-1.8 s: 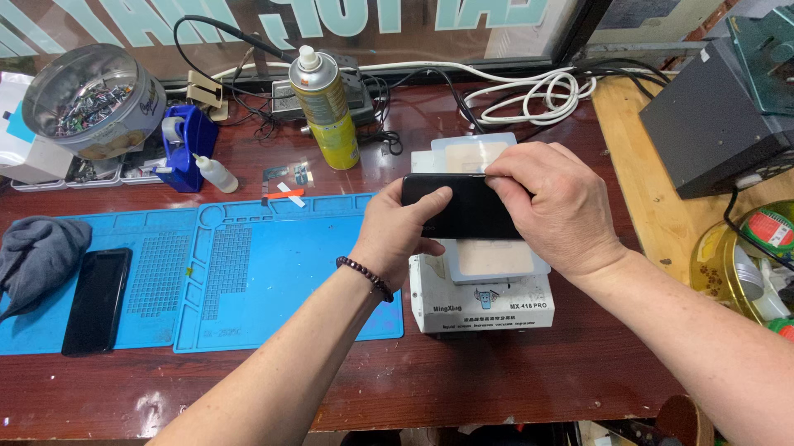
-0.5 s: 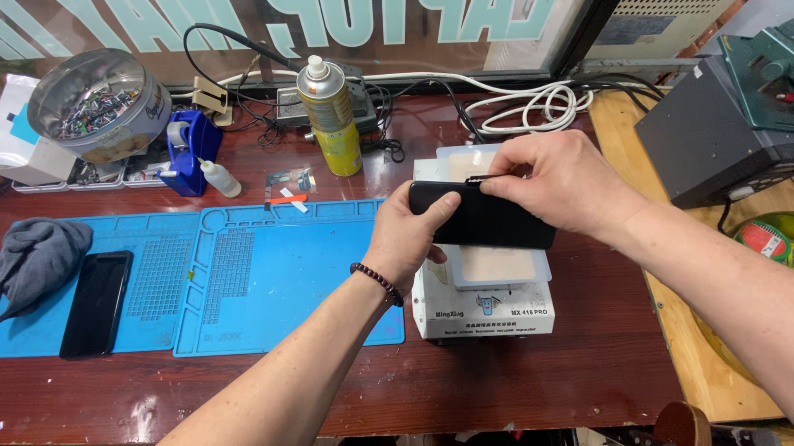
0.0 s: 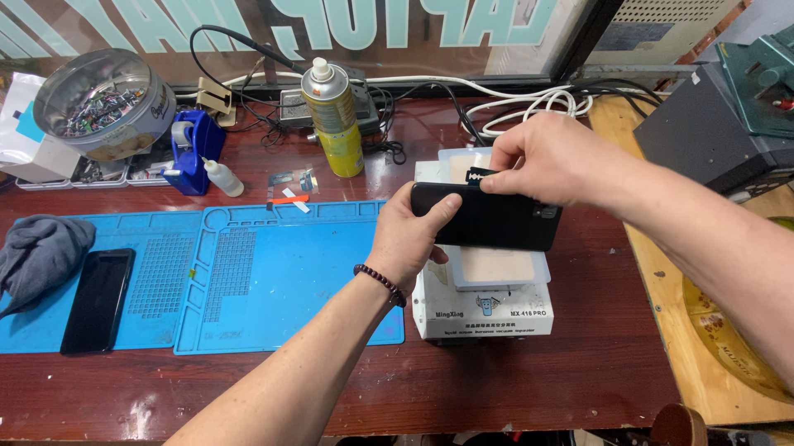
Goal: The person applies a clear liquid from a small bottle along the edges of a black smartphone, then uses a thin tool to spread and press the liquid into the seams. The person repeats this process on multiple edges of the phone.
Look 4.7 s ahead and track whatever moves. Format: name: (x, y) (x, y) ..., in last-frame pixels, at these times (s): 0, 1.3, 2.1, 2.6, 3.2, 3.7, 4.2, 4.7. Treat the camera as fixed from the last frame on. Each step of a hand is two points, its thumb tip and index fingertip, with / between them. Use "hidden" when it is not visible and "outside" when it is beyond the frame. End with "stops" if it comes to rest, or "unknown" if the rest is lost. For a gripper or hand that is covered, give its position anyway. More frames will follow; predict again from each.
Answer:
black OPPO smartphone: (484, 217) (486, 217) (487, 218) (466, 212) stops
left hand: (457, 199)/(450, 197) (441, 190)/(439, 196) (423, 180)/(411, 198) (233, 189)/(220, 189) (315, 190)/(316, 174) (318, 191)/(318, 183) (320, 167)/(308, 152) (370, 182)/(359, 163)
right hand: (487, 189)/(501, 182) (558, 283)/(509, 310) (597, 206)/(602, 191) (489, 156)/(476, 156) (427, 166)/(418, 168) (451, 176)/(441, 177) (402, 158)/(397, 162) (358, 172)/(354, 173)

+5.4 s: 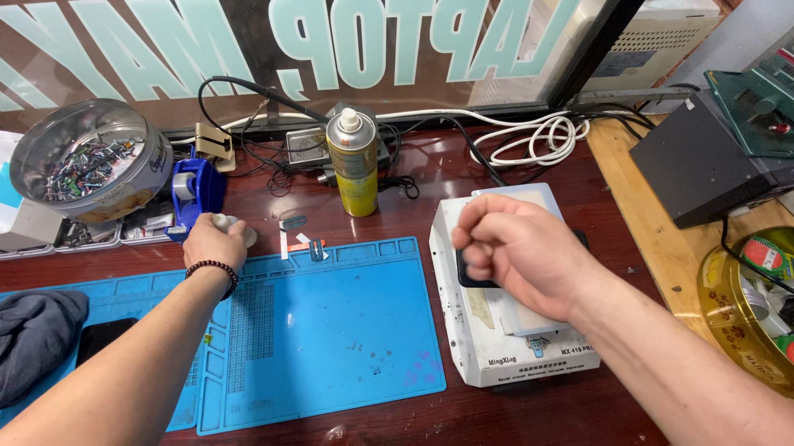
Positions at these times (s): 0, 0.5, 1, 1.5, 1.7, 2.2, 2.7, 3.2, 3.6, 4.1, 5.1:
black OPPO smartphone: (515, 258) (515, 258) (511, 257) (510, 256) (512, 257) (539, 265) (539, 265) (539, 265) (549, 255) (542, 238) (563, 247)
double-edge razor blade: (518, 222) (518, 222) (518, 222) (518, 222) (518, 222) (518, 222) (518, 222) (512, 225) (527, 218) (545, 211) (532, 210)
small translucent dropper bottle: (236, 229) (478, 199) (579, 242) (580, 238) (577, 238) (504, 223) (322, 217) (334, 220) stops
left hand: (244, 223)/(221, 221) (468, 175)/(463, 192) (459, 234)/(433, 217) (454, 254)/(430, 221) (456, 253)/(433, 218) (495, 218)/(483, 210) (328, 223)/(311, 202) (426, 245)/(407, 241) (475, 247)/(470, 243) (491, 223)/(479, 215) (510, 230)/(482, 227)
right hand: (470, 230)/(460, 223) (509, 209)/(495, 188) (572, 255)/(568, 233) (566, 245)/(563, 228) (568, 249)/(565, 232) (513, 241)/(492, 226) (546, 231)/(547, 214) (515, 230)/(513, 220) (526, 222)/(526, 214) (534, 214)/(536, 210) (528, 220)/(536, 214)

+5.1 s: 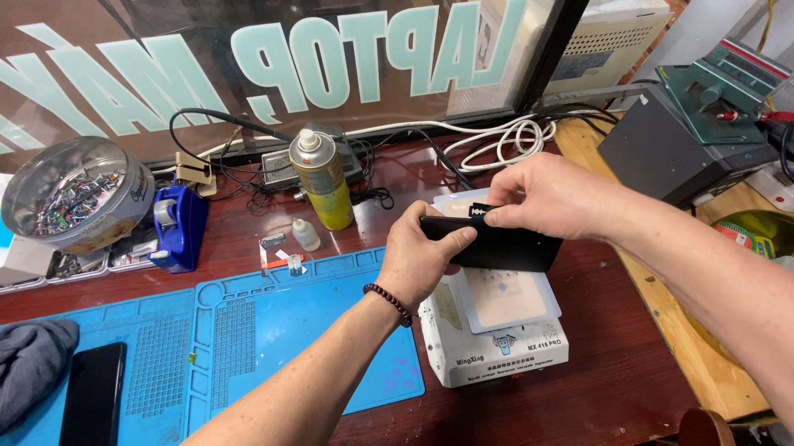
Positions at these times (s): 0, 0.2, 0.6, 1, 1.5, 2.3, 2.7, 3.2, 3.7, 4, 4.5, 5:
double-edge razor blade: (483, 212) (482, 215) (473, 221) (459, 209) (460, 210) (507, 215) (502, 216) (500, 205) (491, 218) (486, 206) (490, 216) (486, 215)
right hand: (489, 221)/(498, 216) (493, 220)/(497, 213) (480, 224)/(482, 218) (468, 216)/(475, 208) (467, 216)/(470, 211) (514, 220)/(513, 209) (513, 223)/(511, 212) (505, 213)/(511, 208) (500, 222)/(500, 214) (496, 206)/(494, 204) (497, 221)/(498, 212) (493, 221)/(494, 211)

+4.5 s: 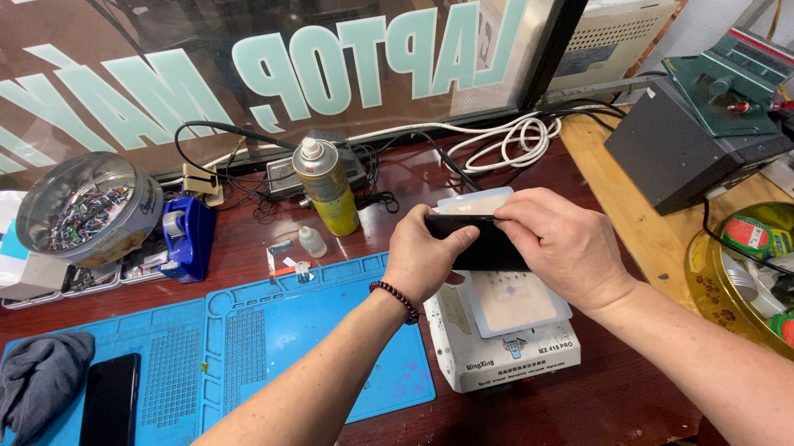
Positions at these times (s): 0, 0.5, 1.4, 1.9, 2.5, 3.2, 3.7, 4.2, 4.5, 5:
black OPPO smartphone: (490, 244) (490, 243) (496, 245) (492, 242) (488, 242) (497, 244) (504, 244) stops
double-edge razor blade: (495, 219) (492, 219) (483, 211) (500, 197) (492, 216) (493, 209) (493, 207) (498, 209) (497, 210) (492, 204)
left hand: (476, 231)/(452, 225) (476, 230)/(453, 226) (477, 235)/(452, 229) (476, 228)/(453, 222) (476, 228)/(452, 223) (476, 234)/(451, 228) (486, 215)/(478, 211) (489, 214)/(484, 217) (486, 213)/(481, 219) (483, 212)/(476, 222)
right hand: (503, 224)/(504, 214) (499, 224)/(499, 213) (489, 220)/(495, 212) (509, 200)/(507, 191) (504, 220)/(501, 210) (495, 220)/(502, 217) (495, 222)/(502, 220) (495, 225)/(499, 217) (545, 158)/(517, 166) (534, 193)/(516, 183)

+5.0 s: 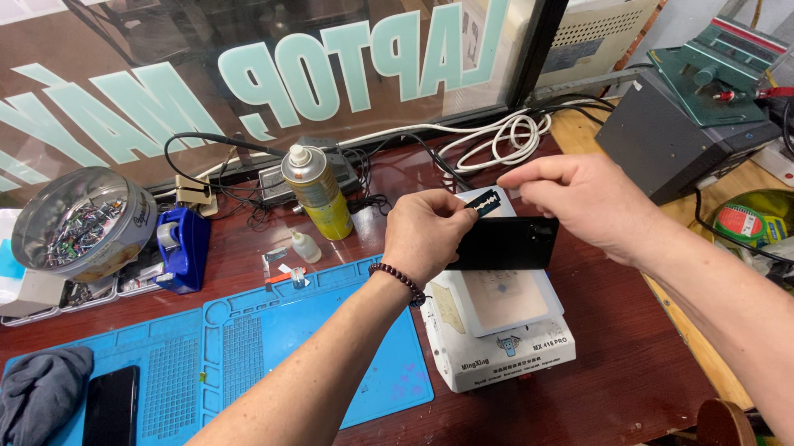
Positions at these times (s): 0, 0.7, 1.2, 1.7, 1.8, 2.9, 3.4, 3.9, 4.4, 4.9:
black OPPO smartphone: (496, 244) (495, 245) (495, 245) (496, 245) (495, 245) (480, 241) (471, 210) (467, 202) (469, 209) (470, 210)
thin clear plastic pry sheet: hidden hidden hidden hidden (476, 211) (485, 208) (499, 181) (503, 199) (502, 206) (502, 222)
left hand: (474, 211)/(467, 221) (472, 212)/(467, 218) (472, 211)/(466, 219) (470, 210)/(465, 218) (464, 204)/(459, 212) (372, 268)/(367, 270) (465, 214)/(467, 216) (483, 218)/(460, 197) (485, 223)/(460, 205) (486, 223)/(461, 206)
right hand: (524, 190)/(506, 181) (494, 212)/(492, 208) (493, 212)/(492, 209) (490, 216)/(487, 211) (490, 216)/(485, 212) (488, 217)/(486, 211) (504, 186)/(504, 179) (510, 201)/(505, 205) (504, 207)/(504, 214) (506, 226)/(505, 230)

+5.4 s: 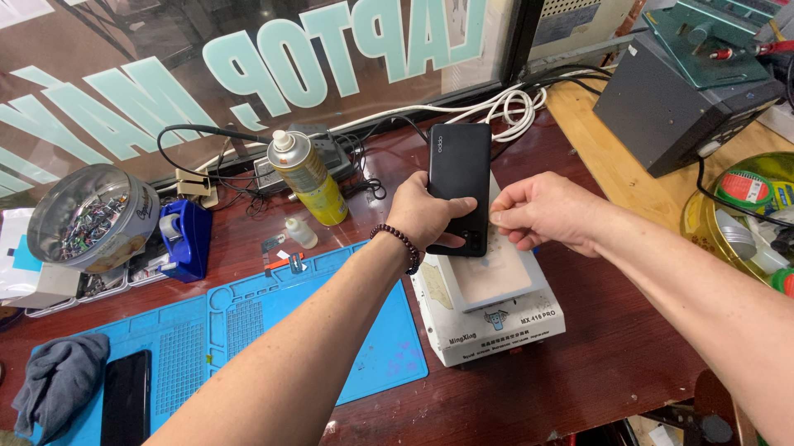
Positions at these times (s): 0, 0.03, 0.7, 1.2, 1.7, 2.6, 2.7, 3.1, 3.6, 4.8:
black OPPO smartphone: (459, 188) (459, 188) (459, 189) (457, 189) (443, 161) (449, 196) stops
thin clear plastic pry sheet: (491, 216) (491, 215) (490, 225) (489, 240) (499, 190) (502, 185) (502, 184) (506, 186) (509, 190) (518, 195)
left hand: (474, 202)/(451, 185) (474, 201)/(451, 185) (474, 202)/(453, 186) (471, 201)/(449, 186) (439, 145)/(446, 150) (518, 225)/(491, 186) stops
right hand: (492, 219)/(494, 225) (492, 219)/(494, 226) (493, 230)/(495, 235) (494, 245)/(503, 250) (505, 188)/(498, 191) (512, 185)/(504, 178) (516, 183)/(512, 179) (516, 187)/(512, 184) (514, 190)/(514, 186) (526, 194)/(518, 194)

